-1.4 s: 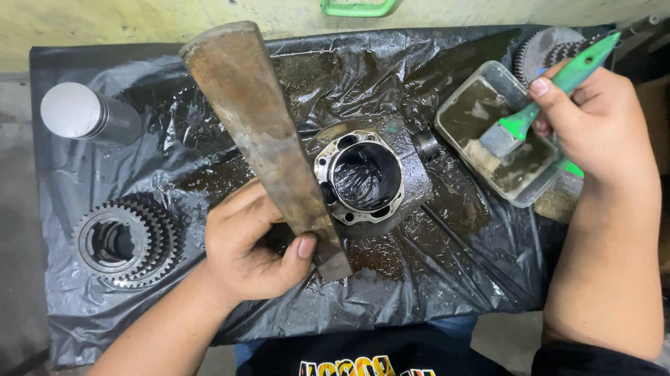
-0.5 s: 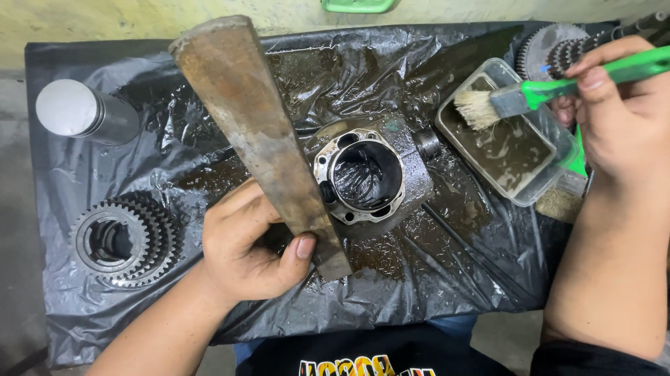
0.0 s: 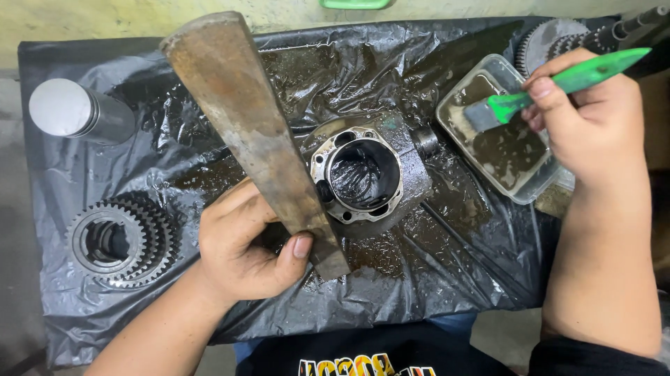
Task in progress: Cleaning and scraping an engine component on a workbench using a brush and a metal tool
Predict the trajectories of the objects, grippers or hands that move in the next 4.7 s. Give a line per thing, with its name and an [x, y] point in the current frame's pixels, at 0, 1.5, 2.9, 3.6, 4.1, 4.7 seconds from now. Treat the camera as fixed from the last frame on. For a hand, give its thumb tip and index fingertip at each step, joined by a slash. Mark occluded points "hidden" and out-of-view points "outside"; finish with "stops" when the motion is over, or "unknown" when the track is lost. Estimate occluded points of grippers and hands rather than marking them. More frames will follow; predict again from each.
rusty wedge-shaped metal tool: [255, 136] [254, 135] [260, 138] [268, 134] [273, 131] [275, 133]
green-handled paintbrush: [523, 100] [565, 112] [576, 98] [482, 115] [478, 127] [512, 120]
left hand: [303, 236]/[302, 223] [301, 239]/[303, 225] [301, 240]/[303, 226] [291, 239]/[297, 227] stops
right hand: [535, 77]/[532, 86] [654, 90]/[606, 89] [650, 64]/[609, 81] [464, 76]/[487, 107] [486, 76]/[490, 105] [542, 44]/[551, 59]

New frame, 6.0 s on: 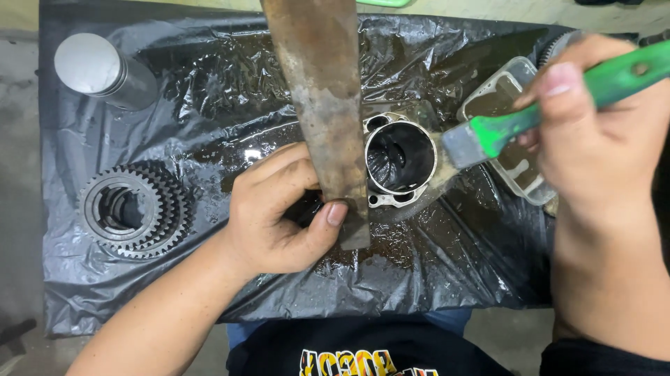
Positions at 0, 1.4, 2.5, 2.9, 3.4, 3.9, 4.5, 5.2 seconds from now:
rusty wedge-shaped metal tool: [327, 104] [142, 123] [257, 112] [309, 116] [298, 126] [366, 181] [471, 197] [497, 158]
green-handled paintbrush: [518, 122] [337, 232] [554, 67] [579, 125] [617, 99] stops
left hand: [338, 203]/[340, 196] [202, 196]/[215, 152] [275, 186]/[288, 162] [318, 187]/[323, 171] [369, 222]/[364, 210] [396, 301]/[393, 235] [338, 179]/[347, 145] [358, 183]/[364, 148]
right hand: [553, 66]/[532, 95] [337, 232]/[351, 226] [626, 29]/[597, 34] [612, 87]/[603, 93] [514, 199]/[516, 160] [425, 261]/[431, 231] [468, 195]/[498, 170] [489, 166]/[536, 118]

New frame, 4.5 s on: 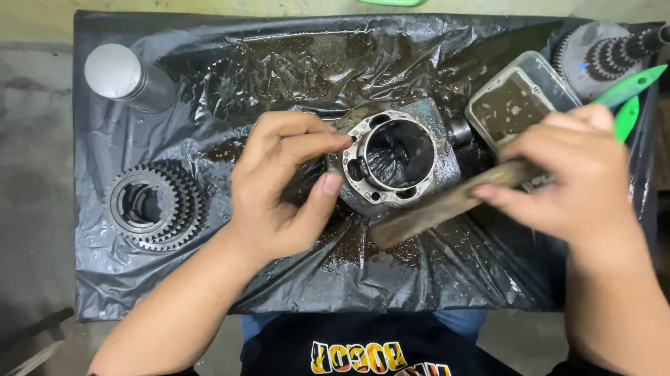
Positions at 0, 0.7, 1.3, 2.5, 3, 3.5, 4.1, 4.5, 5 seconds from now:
rusty wedge-shaped metal tool: [476, 193] [505, 155] [453, 191] [458, 187] [448, 195] [455, 194] [476, 183] [456, 192] [468, 188]
left hand: [332, 173]/[341, 141] [354, 178]/[361, 145] [353, 167]/[358, 136] [364, 179]/[367, 136] [360, 179]/[362, 138] [357, 180]/[363, 139] [359, 179]/[365, 138] [361, 183]/[367, 142] [362, 180]/[370, 142]
right hand: [473, 192]/[504, 166] [496, 163]/[546, 112] [457, 196]/[492, 152] [462, 188]/[491, 151] [451, 203]/[483, 158] [449, 201]/[481, 158] [485, 182]/[515, 138] [454, 198]/[484, 155] [468, 189]/[502, 144]

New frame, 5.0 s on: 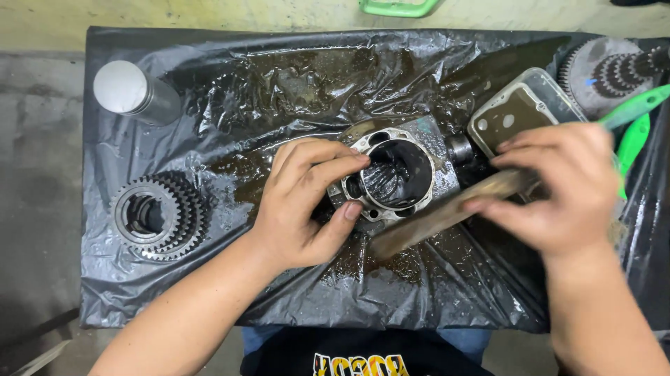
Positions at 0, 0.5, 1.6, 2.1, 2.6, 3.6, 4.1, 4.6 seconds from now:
rusty wedge-shaped metal tool: [466, 207] [463, 210] [496, 210] [503, 199] [506, 189] [472, 213] [467, 222] [480, 202]
left hand: [354, 202]/[363, 162] [350, 207]/[362, 165] [317, 217]/[344, 163] [322, 215]/[348, 165] [332, 215]/[354, 168] [328, 212]/[350, 168] [324, 211]/[346, 164] [328, 212]/[350, 168]
right hand: [466, 207]/[501, 162] [464, 215]/[507, 163] [501, 220]/[551, 165] [507, 207]/[555, 151] [518, 193]/[553, 143] [482, 220]/[544, 175] [479, 226]/[533, 182] [489, 206]/[528, 154]

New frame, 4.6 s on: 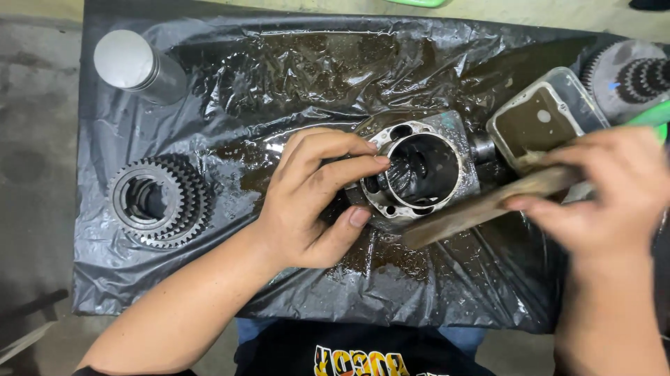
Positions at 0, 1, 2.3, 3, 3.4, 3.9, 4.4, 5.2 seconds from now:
rusty wedge-shaped metal tool: [497, 204] [482, 209] [504, 216] [473, 220] [514, 208] [518, 205] [496, 211] [529, 185]
right hand: [508, 208]/[551, 156] [494, 212]/[530, 161] [515, 231]/[575, 168] [477, 227]/[528, 175] [525, 216]/[577, 161] [527, 206]/[569, 160] [508, 212]/[547, 166] [531, 182]/[573, 155]

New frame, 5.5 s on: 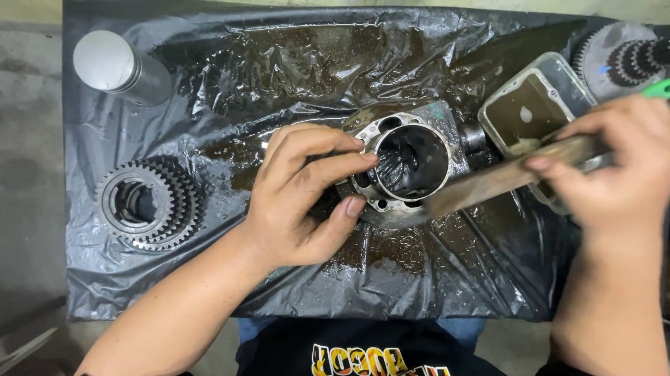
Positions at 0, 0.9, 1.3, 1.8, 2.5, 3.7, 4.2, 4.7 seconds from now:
rusty wedge-shaped metal tool: [518, 174] [540, 163] [551, 157] [536, 148] [474, 193] [463, 231] [480, 224] [455, 208]
left hand: [355, 198]/[368, 158] [352, 199]/[368, 162] [353, 201]/[370, 164] [359, 196]/[370, 155] [377, 207]/[393, 165] [384, 213]/[400, 182] stops
right hand: [524, 165]/[567, 139] [557, 148]/[597, 142] [575, 143]/[615, 139] [569, 139]/[597, 155] [480, 279]/[483, 190] [451, 312]/[462, 222] [480, 304]/[483, 222] [431, 280]/[456, 200]

